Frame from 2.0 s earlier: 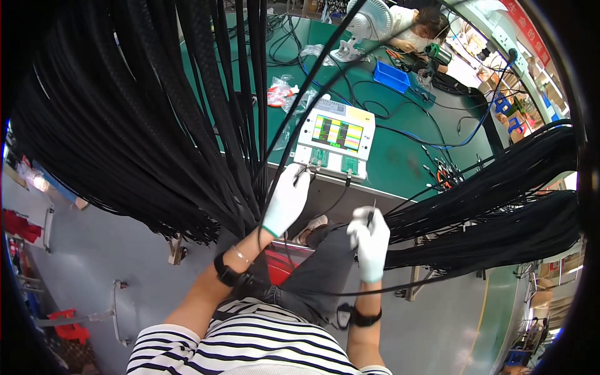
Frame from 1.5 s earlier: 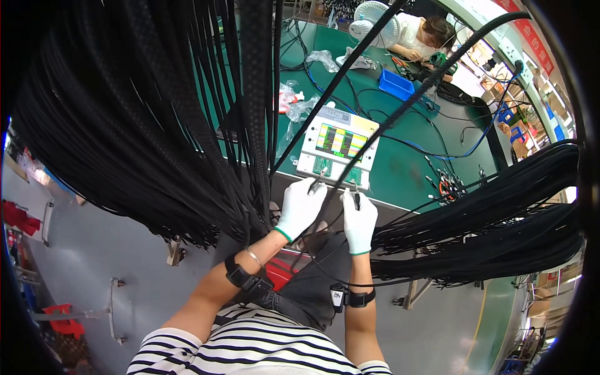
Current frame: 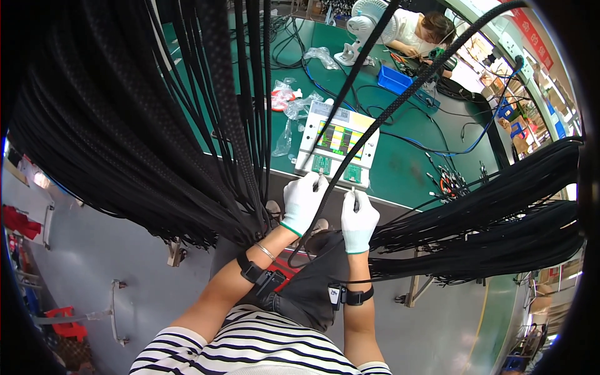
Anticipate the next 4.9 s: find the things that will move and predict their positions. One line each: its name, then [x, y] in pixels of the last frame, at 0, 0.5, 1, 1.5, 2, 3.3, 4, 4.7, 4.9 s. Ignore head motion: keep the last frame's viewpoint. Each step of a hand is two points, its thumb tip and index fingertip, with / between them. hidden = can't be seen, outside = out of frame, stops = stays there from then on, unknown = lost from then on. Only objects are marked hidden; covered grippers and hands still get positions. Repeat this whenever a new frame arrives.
black braided cable: [394, 106] [396, 105] [393, 105] [416, 165] outside [234, 139] stops
black braided cable: hidden hidden hidden hidden hidden [456, 110] [442, 155] [473, 208] [462, 221]
left hand: [324, 177]/[317, 184] [309, 195]/[313, 210] [325, 268]/[323, 267] [262, 186]/[264, 157] [289, 218]/[298, 197] [379, 213]/[386, 181] [332, 228]/[336, 226] [339, 243]/[345, 246] [339, 238]/[340, 232]
right hand: [351, 193]/[353, 193] [351, 187]/[354, 185] [351, 184]/[352, 187] [470, 184]/[463, 165] unknown

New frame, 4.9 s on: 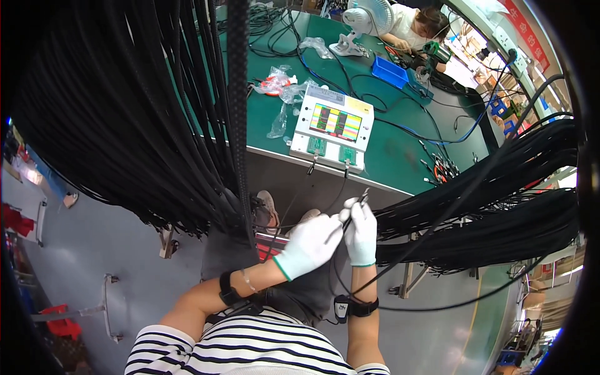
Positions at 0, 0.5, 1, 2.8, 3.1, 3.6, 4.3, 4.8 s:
black braided cable: [238, 103] [211, 87] [202, 98] hidden hidden hidden hidden hidden
black braided cable: [459, 199] [459, 190] [465, 207] [468, 222] [470, 217] [211, 64] hidden hidden
left hand: [335, 220]/[335, 215] [320, 160]/[324, 173] [330, 184]/[330, 180] [305, 187]/[314, 197] [331, 240]/[335, 238] [246, 156]/[258, 140] [339, 197]/[355, 204] [321, 220]/[328, 231]
right hand: [355, 203]/[347, 203] [347, 167]/[339, 174] [328, 193]/[329, 188] [350, 168]/[334, 176] [352, 162]/[335, 169] [558, 197]/[576, 186] unknown

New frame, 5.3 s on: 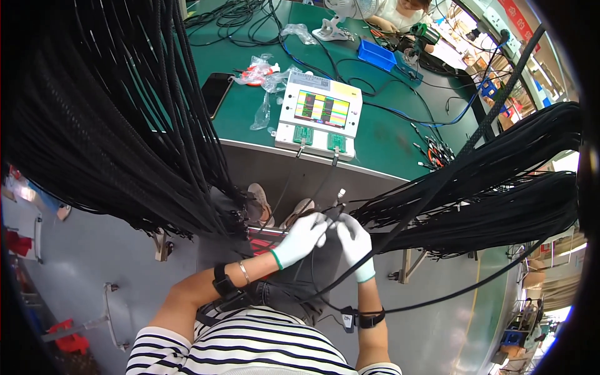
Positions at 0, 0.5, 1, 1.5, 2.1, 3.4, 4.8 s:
black braided cable: [436, 187] [453, 137] [445, 172] [437, 176] [444, 188] [450, 204] [103, 153]
left hand: [328, 225]/[331, 230] [297, 154]/[297, 158] [301, 164]/[307, 177] [317, 167]/[320, 176] [304, 153]/[310, 161] [297, 174]/[308, 185] [329, 192]/[345, 193]
right hand: [341, 225]/[340, 221] [340, 159]/[335, 165] [330, 173]/[328, 168] [321, 180]/[331, 156] [331, 167]/[319, 166] [343, 158]/[329, 158] unknown

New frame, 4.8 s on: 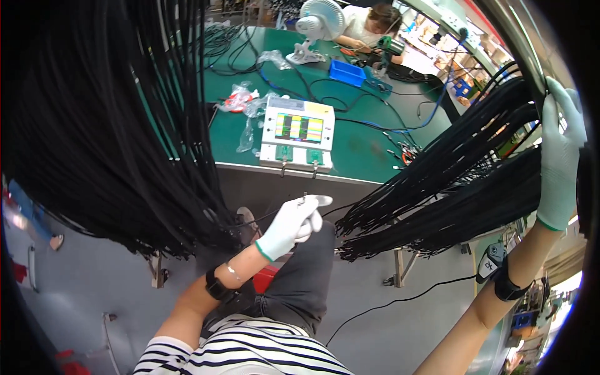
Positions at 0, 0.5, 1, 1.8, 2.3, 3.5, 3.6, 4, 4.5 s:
black braided cable: [150, 155] [150, 155] [150, 155] [150, 155] hidden [264, 91] [230, 100] [251, 86] [285, 79]
black braided cable: [546, 92] [398, 114] [432, 136] [416, 168] [403, 174] [406, 173] [399, 161] [388, 153] [390, 155]
left hand: [312, 201]/[327, 201] [323, 211]/[328, 203] [311, 235]/[312, 242] [303, 260]/[308, 265] [301, 252]/[306, 247] [295, 178]/[294, 177] [289, 173]/[292, 174] [286, 170]/[292, 174] [289, 167]/[293, 171]
right hand: [545, 97]/[546, 81] [363, 165]/[386, 134] [305, 251]/[297, 239] [321, 174]/[314, 180] [331, 208]/[317, 216] [314, 191]/[311, 182] [322, 188]/[316, 185] [325, 186]/[313, 191] [313, 182]/[311, 183]

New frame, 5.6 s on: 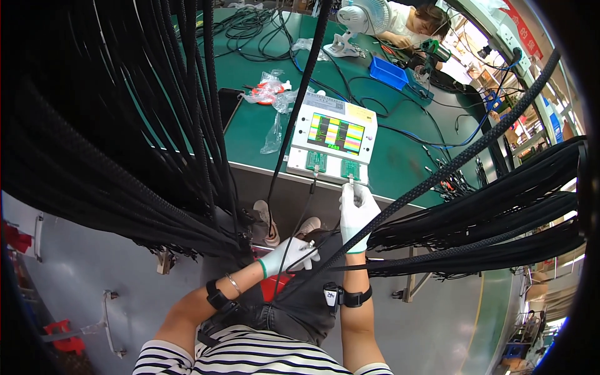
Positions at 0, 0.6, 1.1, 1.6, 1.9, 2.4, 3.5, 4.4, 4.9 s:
black braided cable: [431, 181] [431, 166] [281, 103] [281, 103] [281, 103] [281, 103] [281, 103] [305, 101] [293, 94]
black braided cable: hidden hidden hidden hidden [485, 138] [452, 248] [463, 177] [439, 193] [437, 193]
left hand: [316, 248]/[316, 257] [327, 281]/[325, 284] [253, 177]/[280, 171] [349, 238]/[360, 246] [342, 247]/[351, 257] [334, 244]/[340, 254] [309, 190]/[315, 196] [316, 181]/[319, 200] [318, 175]/[322, 194]

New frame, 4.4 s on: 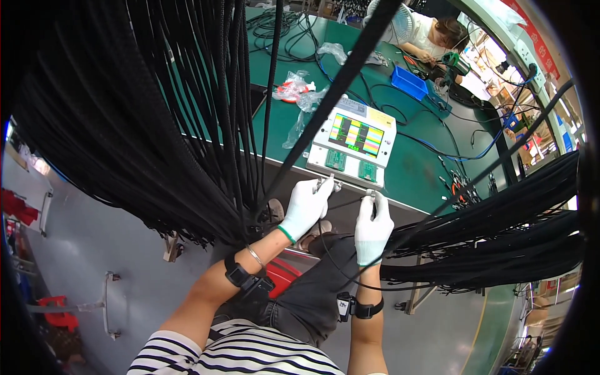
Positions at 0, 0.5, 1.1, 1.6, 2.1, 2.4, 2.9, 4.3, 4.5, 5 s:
black braided cable: [330, 98] [319, 91] [268, 85] hidden hidden hidden hidden hidden hidden hidden
black braided cable: [450, 202] [448, 201] [456, 216] [445, 153] [259, 36] [259, 36] [259, 36] [128, 229] [129, 220] hidden
black braided cable: hidden hidden hidden hidden hidden [472, 161] [459, 241] [476, 229] [477, 230] [482, 233]
left hand: [332, 181]/[333, 199] [335, 175]/[336, 193] [312, 174]/[321, 189] [335, 257]/[344, 244] [323, 203]/[341, 209] [344, 234]/[354, 248] [345, 252]/[340, 263] [328, 176]/[331, 180] [338, 172]/[339, 186] [331, 181]/[330, 192]
right hand: [370, 196]/[368, 194] [367, 197]/[357, 199] [366, 187]/[350, 189] [415, 197]/[417, 194] unknown

